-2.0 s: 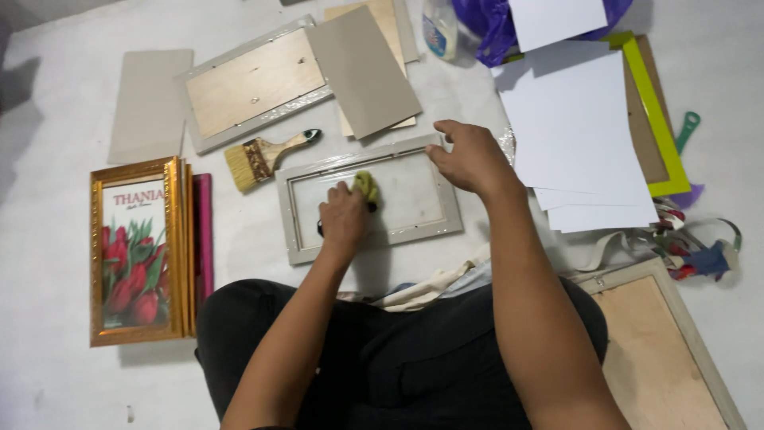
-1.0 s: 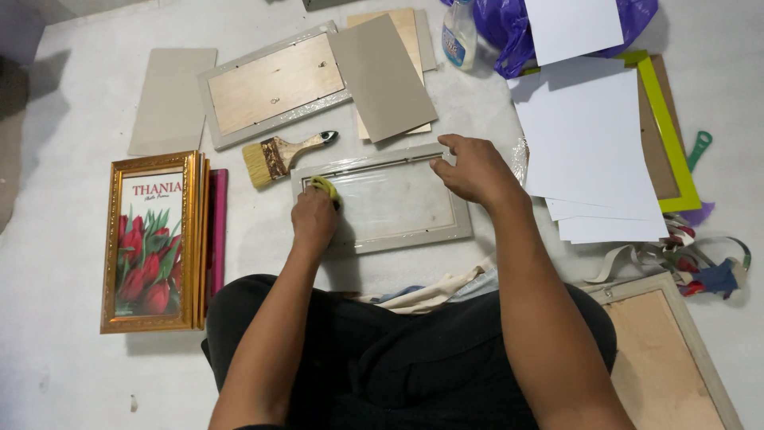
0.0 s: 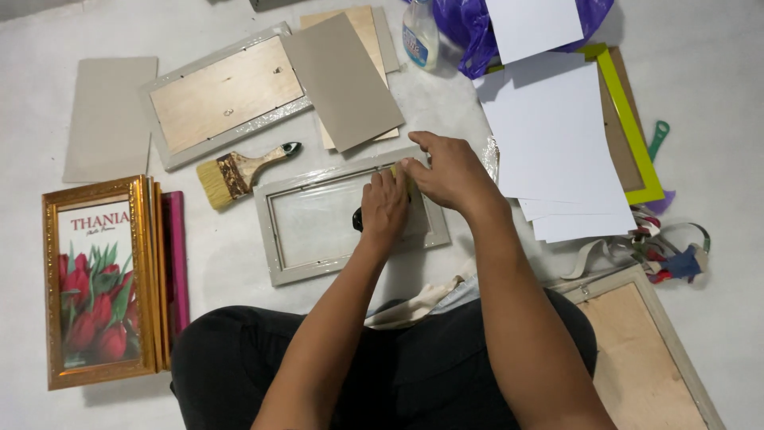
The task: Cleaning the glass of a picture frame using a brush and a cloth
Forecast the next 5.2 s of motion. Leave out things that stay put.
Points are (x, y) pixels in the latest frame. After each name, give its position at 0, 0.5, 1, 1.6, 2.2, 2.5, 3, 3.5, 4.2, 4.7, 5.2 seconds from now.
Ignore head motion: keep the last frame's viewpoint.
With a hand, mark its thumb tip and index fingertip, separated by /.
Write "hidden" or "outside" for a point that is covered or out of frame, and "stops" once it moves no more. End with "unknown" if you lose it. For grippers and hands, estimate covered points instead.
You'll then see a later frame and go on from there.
yellow and black cloth: (384, 195) (377, 220) (305, 213) (297, 225) (306, 249) (310, 230) (329, 214) (388, 207) (351, 207) (315, 216) (401, 201)
left hand: (399, 189)/(398, 165) (378, 237)/(390, 209) (300, 211)/(289, 199) (294, 226)/(285, 203) (298, 240)/(292, 237) (292, 209)/(291, 213) (335, 211)/(294, 199) (388, 216)/(398, 194) (354, 214)/(361, 196) (315, 220)/(303, 200) (400, 212)/(394, 185)
right hand: (411, 162)/(414, 137) (411, 169)/(416, 143) (406, 166)/(410, 140) (402, 166)/(408, 140) (401, 176)/(405, 150) (398, 177)/(403, 152) (397, 179)/(402, 154) (404, 173)/(408, 149) (408, 172)/(413, 146) (413, 170)/(418, 143) (410, 170)/(412, 143)

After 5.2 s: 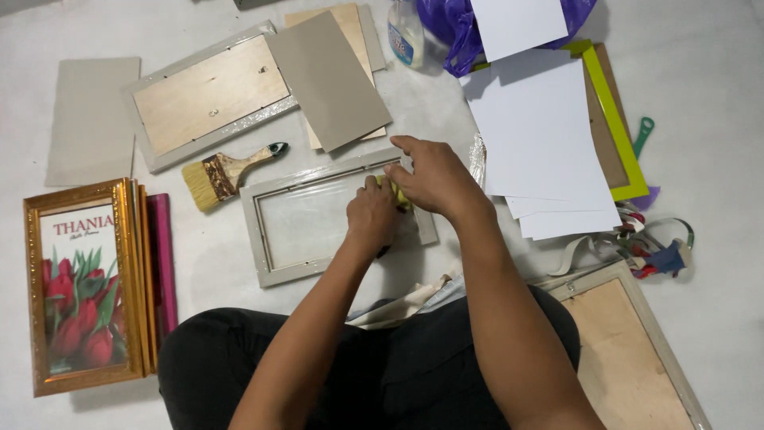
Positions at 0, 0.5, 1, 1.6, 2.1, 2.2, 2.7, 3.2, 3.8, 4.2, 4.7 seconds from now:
yellow and black cloth: (389, 201) (343, 246) (353, 256) (373, 194) (375, 208) (375, 212) (377, 222) (374, 220) (347, 192) (336, 218) (333, 245)
left hand: (389, 211)/(382, 184) (339, 236)/(336, 235) (346, 233)/(333, 234) (389, 199)/(384, 178) (375, 210)/(386, 203) (375, 214)/(387, 209) (378, 226)/(387, 218) (375, 229)/(380, 208) (350, 192)/(356, 182) (340, 220)/(349, 207) (336, 248)/(341, 222)
right hand: (394, 169)/(397, 141) (391, 176)/(397, 150) (394, 175)/(400, 149) (395, 168)/(398, 141) (394, 168)/(400, 144) (395, 169)/(399, 144) (395, 172)/(399, 147) (395, 171)/(399, 147) (393, 171)/(397, 146) (392, 176)/(399, 150) (389, 182)/(395, 157)

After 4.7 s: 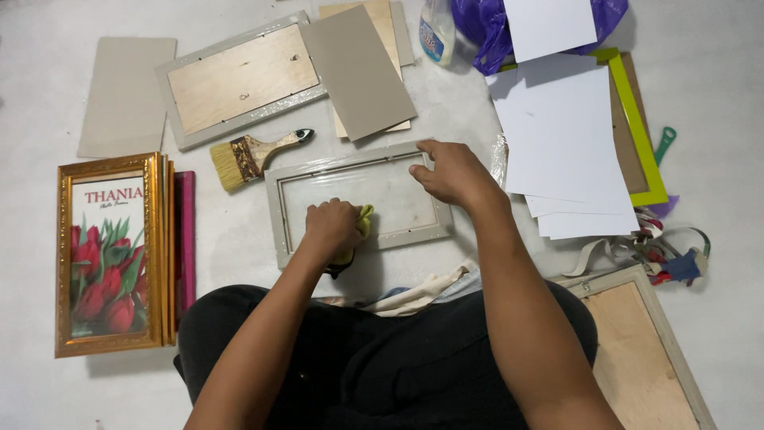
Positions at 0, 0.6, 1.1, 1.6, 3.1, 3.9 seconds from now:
yellow and black cloth: (351, 234) (351, 186) (348, 211) (337, 203) (357, 193) (293, 141)
left hand: (355, 237)/(360, 213) (349, 197)/(350, 171) (346, 223)/(348, 206) (331, 202)/(325, 198) (358, 198)/(359, 178) (280, 140)/(286, 148)
right hand: (416, 171)/(422, 148) (417, 169)/(418, 148) (415, 175)/(417, 153) (414, 175)/(417, 154) (353, 187)/(359, 174) (367, 181)/(378, 166)

